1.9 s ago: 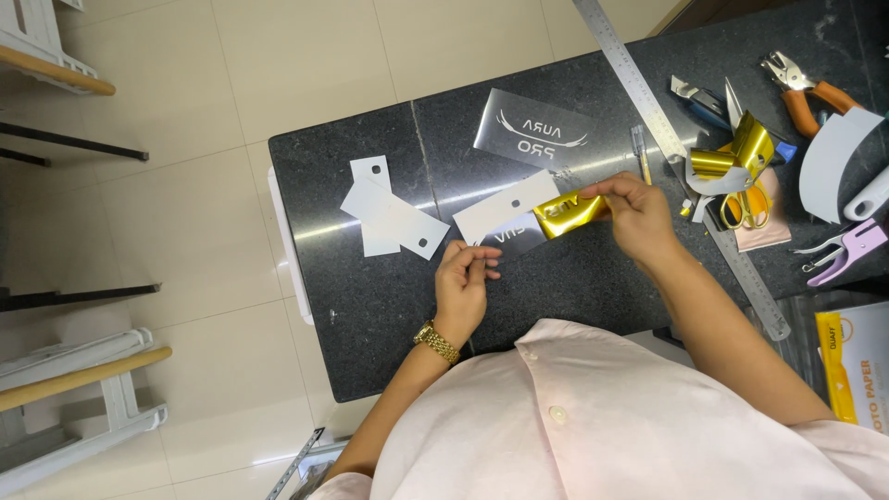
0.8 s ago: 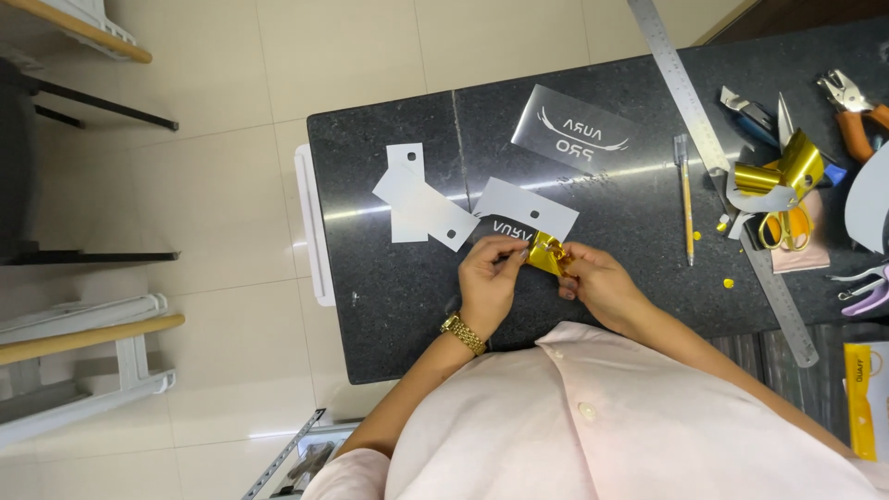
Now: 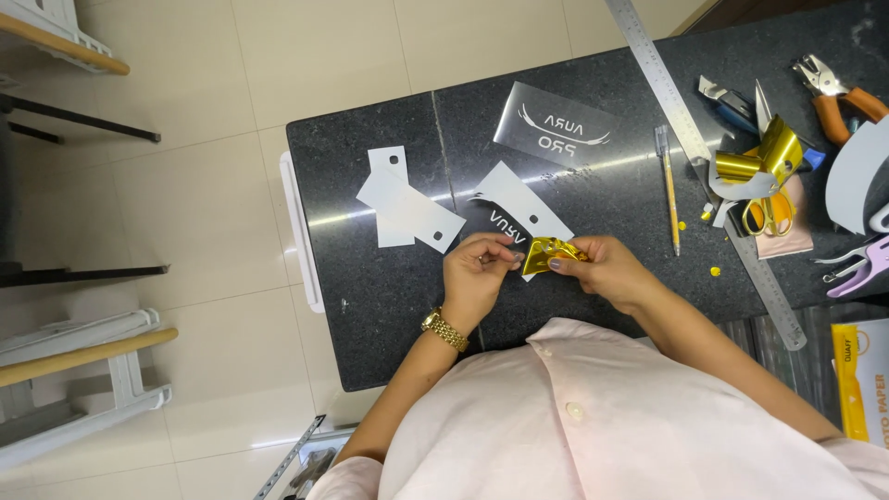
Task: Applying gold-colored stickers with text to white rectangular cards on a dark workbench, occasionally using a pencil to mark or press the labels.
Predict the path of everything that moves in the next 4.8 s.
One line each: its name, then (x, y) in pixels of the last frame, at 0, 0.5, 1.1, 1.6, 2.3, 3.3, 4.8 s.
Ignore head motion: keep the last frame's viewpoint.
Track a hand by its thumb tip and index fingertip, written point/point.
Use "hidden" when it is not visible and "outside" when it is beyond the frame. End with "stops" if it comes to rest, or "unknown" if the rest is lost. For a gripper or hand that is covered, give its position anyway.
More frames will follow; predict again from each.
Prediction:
clear AURA PRO transfer sheet: (511, 221) (483, 226) (502, 221) (510, 218) (517, 222) (515, 219) (521, 232)
gold foil strip with white back: (550, 254) (563, 241) (798, 177) (801, 193) (812, 196) (812, 196) hidden
white-backed gold foil piece with punched hole: (525, 204) (495, 210) (517, 209) (528, 209) (533, 211) (521, 208) (535, 224)
bunch of gold and white foil scraps: (756, 162) (756, 162) (756, 162) (756, 162) (756, 162) (756, 162) (558, 277)
left hand: (517, 257)/(514, 255) (490, 251)/(503, 245) (508, 251)/(520, 245) (532, 257)/(520, 253) (533, 260)/(530, 237) (542, 273)/(540, 245) (556, 227)/(550, 251)
right hand: (549, 267)/(554, 267) (578, 251)/(576, 250) (790, 177)/(794, 165) (762, 211)/(815, 156) (556, 271)/(560, 260) (558, 273)/(550, 272) (769, 241)/(799, 202)

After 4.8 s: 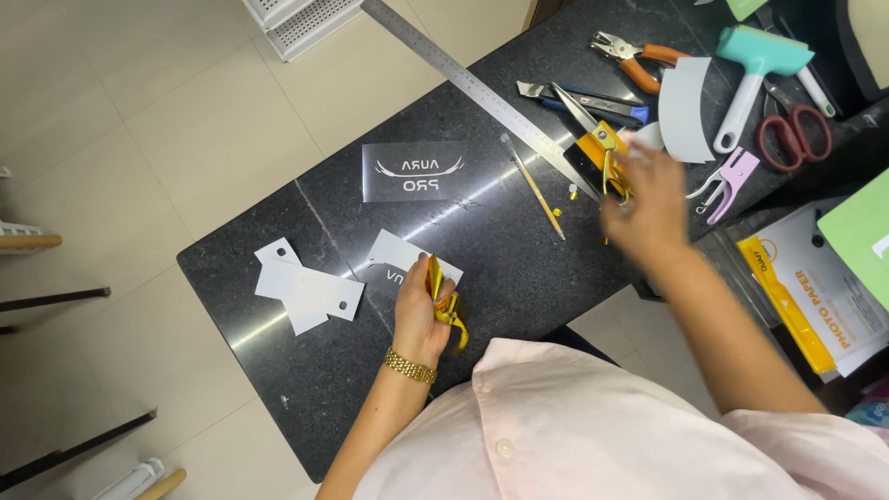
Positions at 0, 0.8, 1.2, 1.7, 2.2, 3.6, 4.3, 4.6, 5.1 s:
bunch of gold and white foil scraps: (443, 299) (339, 326) (167, 427) (255, 355) (259, 351) (259, 351) (259, 351) (259, 351) hidden
left hand: (424, 255)/(425, 279) (302, 293)/(308, 286) (127, 432)/(141, 437) (225, 347)/(234, 351) (226, 367)/(222, 367) (554, 294)/(575, 288) (295, 403)/(297, 407) (218, 372)/(230, 371) (174, 375)/(138, 375)
right hand: (612, 197)/(612, 157) (568, 220)/(546, 209) (549, 202)/(545, 199) unknown

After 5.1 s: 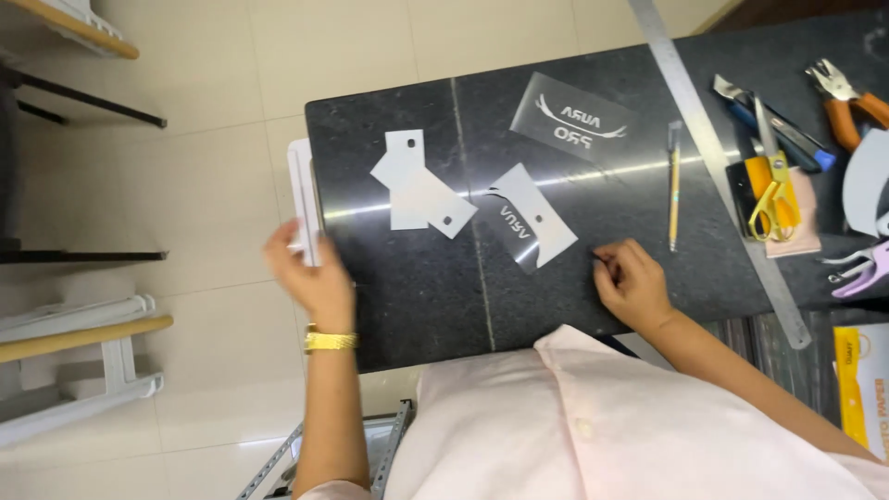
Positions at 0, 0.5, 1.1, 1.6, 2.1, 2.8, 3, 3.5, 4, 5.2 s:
clear AURA PRO transfer sheet: (524, 219) (555, 231) (584, 234) (587, 229) (574, 232) stops
white-backed gold foil piece with punched hole: (536, 214) (566, 217) (580, 213) (595, 212) (584, 214) stops
yellow pencil-style craft knife: (674, 186) (674, 186) (674, 186) (696, 194) (679, 305) (669, 314) (670, 313) (727, 294) (691, 209) (690, 206)
left hand: (320, 237)/(297, 221) (521, 216)/(515, 187) (552, 231)/(539, 207) (556, 220)/(564, 205) (615, 255)/(618, 245) (612, 256)/(619, 252) (610, 257)/(618, 255) (615, 251)/(613, 256) (612, 242)/(612, 244) (611, 259)/(609, 257)
right hand: (600, 262)/(599, 256) (609, 224)/(608, 211) (602, 212)/(593, 191) (693, 211)/(712, 223) (648, 273)/(641, 266) (635, 275)/(637, 282) (635, 275)/(637, 280) (684, 247)/(679, 260) (644, 271)/(630, 259) (685, 232)/(688, 236)

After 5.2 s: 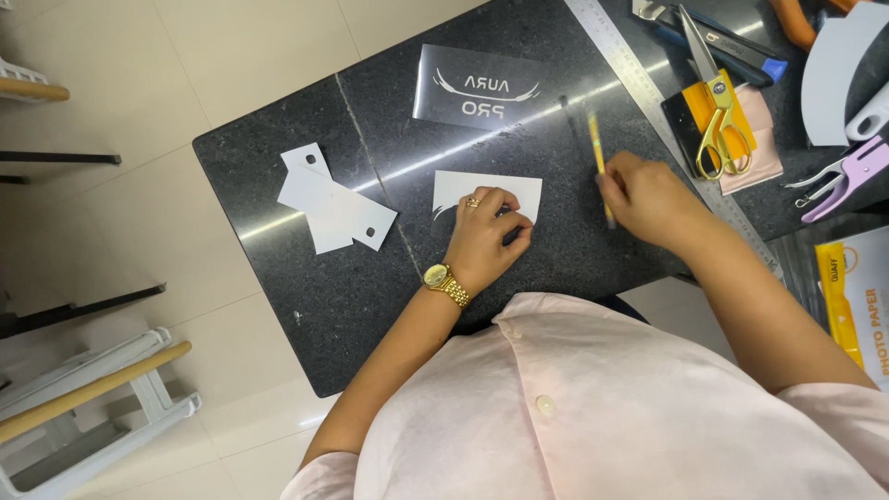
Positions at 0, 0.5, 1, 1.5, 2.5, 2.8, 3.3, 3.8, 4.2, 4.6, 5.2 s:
yellow pencil-style craft knife: (599, 156) (586, 145) (584, 143) (566, 140) (614, 177) (614, 177) (615, 181) stops
left hand: (527, 232)/(523, 230) (526, 226)/(524, 227) (527, 225)/(524, 226) (525, 218)/(523, 219) (522, 217)/(521, 217) (523, 216)/(522, 217) (520, 213)/(520, 213) (526, 215)/(523, 217) (523, 207)/(519, 212) (522, 200)/(517, 205) (513, 191)/(509, 195)
right hand: (603, 182)/(610, 183) (550, 189)/(553, 176) (549, 189)/(552, 177) (541, 190)/(540, 179) (561, 200)/(572, 191) (559, 201)/(570, 192) (563, 201)/(575, 193) stops

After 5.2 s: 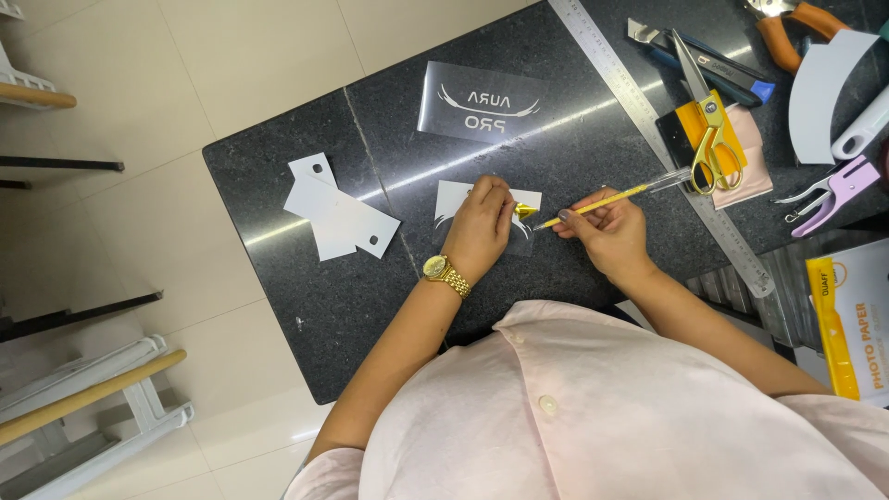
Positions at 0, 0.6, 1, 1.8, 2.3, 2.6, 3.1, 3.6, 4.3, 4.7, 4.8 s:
clear AURA PRO transfer sheet: (486, 219) (487, 221) (477, 214) (458, 205) (456, 206) (463, 209) (476, 220) (476, 215) (462, 208) (435, 202) (450, 199)
white-backed gold foil piece with punched hole: (493, 196) (494, 200) (485, 194) (477, 202) (483, 203) (487, 204) (510, 204) (523, 191) (498, 209) (478, 210) (484, 213)
yellow pencil-style craft knife: (611, 199) (622, 155) (602, 163) stops
left hand: (511, 203)/(507, 207) (510, 215)/(508, 218) (506, 219)/(497, 217) (476, 251)/(477, 238) (479, 258)/(479, 231) (481, 258)/(481, 227) (483, 267)/(482, 227) (469, 258)/(435, 201) (466, 245)/(444, 252) (462, 244)/(455, 232) (468, 245)/(461, 224)
right hand: (560, 214)/(574, 208) (609, 190)/(622, 142) (520, 214)/(525, 210) (502, 233)/(501, 236) (511, 224)/(511, 225) (515, 213)/(515, 216) (532, 190)/(532, 191) (546, 167)/(546, 167) (497, 235)/(502, 197) (501, 240)/(511, 199) (480, 284)/(494, 224)

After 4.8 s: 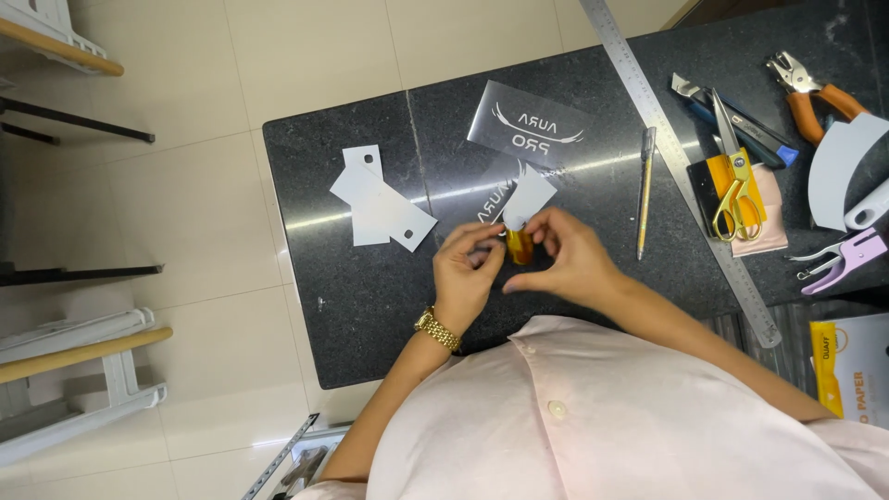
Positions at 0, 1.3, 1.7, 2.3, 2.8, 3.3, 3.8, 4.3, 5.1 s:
clear AURA PRO transfer sheet: (495, 201) (499, 214) (509, 222) (509, 223) (488, 222) (497, 215) (485, 211) (507, 209) (498, 214)
white-backed gold foil piece with punched hole: (524, 219) (542, 228) (542, 220) (542, 225) (543, 228) (543, 235) (542, 234) (542, 216) (549, 220)
left hand: (504, 248)/(502, 226) (503, 246)/(483, 231) (505, 254)/(511, 224) (500, 254)/(509, 230) (497, 255)/(503, 228) (489, 248)/(495, 227) (505, 246)/(492, 221) (507, 248)/(504, 228) (497, 248)/(492, 230)
right hand: (509, 286)/(530, 232) (537, 236)/(544, 212) (541, 227)/(551, 204) (550, 227)/(563, 204) (553, 227)/(569, 201) (559, 237)/(564, 190) (561, 228)/(560, 193) (557, 203)/(561, 171) (566, 212)/(579, 189)

